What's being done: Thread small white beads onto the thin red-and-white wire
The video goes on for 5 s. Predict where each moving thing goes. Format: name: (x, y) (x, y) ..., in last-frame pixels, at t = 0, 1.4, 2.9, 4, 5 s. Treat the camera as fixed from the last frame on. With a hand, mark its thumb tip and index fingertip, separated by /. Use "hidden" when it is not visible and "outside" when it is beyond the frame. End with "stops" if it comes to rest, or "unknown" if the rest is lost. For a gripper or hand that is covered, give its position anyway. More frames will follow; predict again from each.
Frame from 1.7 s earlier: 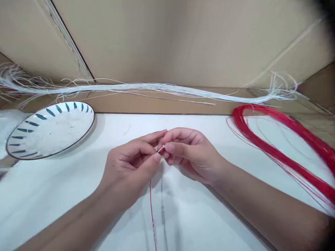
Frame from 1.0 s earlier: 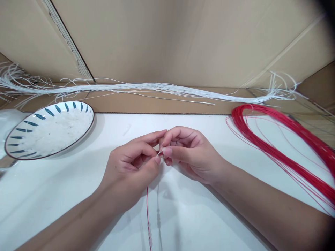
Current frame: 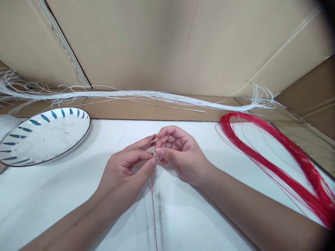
thin red-and-white wire: (152, 188) (159, 182) (131, 213) (134, 220) (133, 212)
left hand: (161, 157)/(164, 163) (167, 178)/(166, 147) (155, 153)/(154, 161) (154, 154)/(155, 165) (148, 158)/(146, 169)
right hand: (155, 151)/(159, 138) (163, 136)/(164, 142) (164, 146)/(163, 150) (161, 146)/(164, 145) (154, 156)/(156, 153)

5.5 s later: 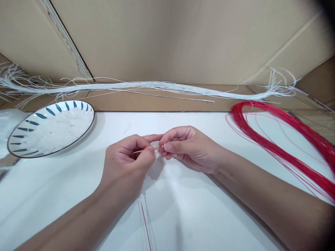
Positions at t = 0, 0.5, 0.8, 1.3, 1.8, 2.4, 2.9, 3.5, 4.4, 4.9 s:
thin red-and-white wire: (141, 203) (141, 204) (142, 204) (141, 204) (142, 204) (141, 206) (141, 204) (141, 204) (153, 188) (154, 184)
left hand: (154, 150)/(155, 160) (158, 148)/(159, 157) (159, 148)/(161, 158) (160, 149)/(163, 157) (161, 148)/(163, 156) (160, 149)/(165, 155) (160, 145)/(165, 151) (161, 143)/(158, 147) (162, 142)/(162, 148) (161, 141)/(164, 152)
right hand: (161, 147)/(163, 144) (161, 147)/(162, 143) (162, 146)/(164, 144) (162, 146)/(164, 145) (160, 147)/(162, 148) (160, 147)/(167, 141) (160, 142)/(166, 139) (161, 141)/(171, 137) (163, 135)/(175, 130) (160, 138)/(162, 131)

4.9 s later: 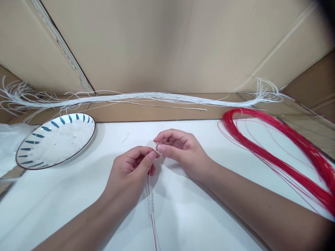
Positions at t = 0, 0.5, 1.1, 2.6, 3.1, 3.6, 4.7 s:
thin red-and-white wire: (149, 191) (162, 189) (154, 190) (153, 192) (147, 193) (148, 193) (137, 194)
left hand: (156, 151)/(158, 160) (157, 154)/(160, 166) (158, 156)/(159, 162) (158, 150)/(158, 156) (156, 151)/(155, 156) (156, 152)/(157, 159) (127, 131)/(128, 136)
right hand: (154, 149)/(156, 142) (154, 151)/(160, 152) (154, 147)/(159, 152) (154, 147)/(158, 152) (152, 150)/(158, 153) (153, 150)/(159, 154) (143, 220)/(147, 227)

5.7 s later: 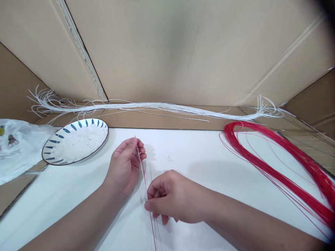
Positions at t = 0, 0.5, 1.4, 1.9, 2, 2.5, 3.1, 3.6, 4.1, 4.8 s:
thin red-and-white wire: (146, 190) (150, 192) (157, 193) (156, 193) (154, 194) (146, 197) (144, 200) (143, 198) stops
left hand: (140, 138)/(139, 143) (143, 139)/(142, 146) (160, 151)/(161, 157) (160, 155)/(158, 157) (160, 154)/(158, 156) (163, 155)/(161, 164) (160, 154)/(160, 159) (159, 155)/(159, 161) stops
right hand: (150, 208)/(155, 212) (147, 187)/(151, 192) (153, 157)/(156, 163) (156, 160)/(156, 165) (155, 163)/(160, 164) (161, 156)/(162, 158) (161, 152)/(162, 156) (161, 153)/(163, 157) (161, 151)/(162, 155) (170, 139)/(168, 144)

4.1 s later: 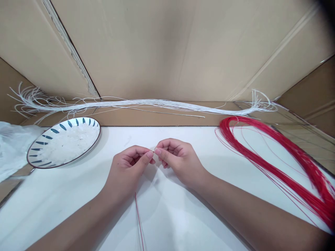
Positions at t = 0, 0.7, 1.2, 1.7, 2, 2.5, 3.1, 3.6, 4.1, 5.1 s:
small white bead: hidden hidden hidden (163, 146) (158, 151) (157, 152) (160, 144) (158, 149) (157, 152) (156, 154)
left hand: (153, 152)/(154, 158) (153, 152)/(152, 159) (157, 157)/(156, 167) (157, 160)/(156, 167) (155, 155)/(153, 161) (156, 156)/(157, 162) (154, 155)/(153, 162) stops
right hand: (154, 150)/(156, 154) (163, 137)/(162, 142) (172, 154)/(164, 153) (164, 146)/(164, 150) (156, 151)/(159, 152) (157, 152)/(159, 155) (160, 142)/(160, 146) (157, 147)/(157, 151) (156, 147)/(157, 152) (155, 152)/(158, 156)

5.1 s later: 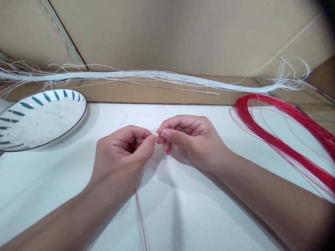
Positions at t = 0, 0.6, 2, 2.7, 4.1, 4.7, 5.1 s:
left hand: (155, 137)/(153, 143) (157, 137)/(156, 144) (157, 135)/(160, 144) (156, 135)/(157, 148) (156, 129)/(154, 141) (158, 131)/(154, 143) (156, 133)/(154, 144)
right hand: (159, 132)/(161, 137) (160, 132)/(163, 130) (157, 133)/(165, 125) (158, 133)/(159, 127) (160, 129)/(160, 137) (174, 132)/(165, 133) (168, 137)/(166, 141)

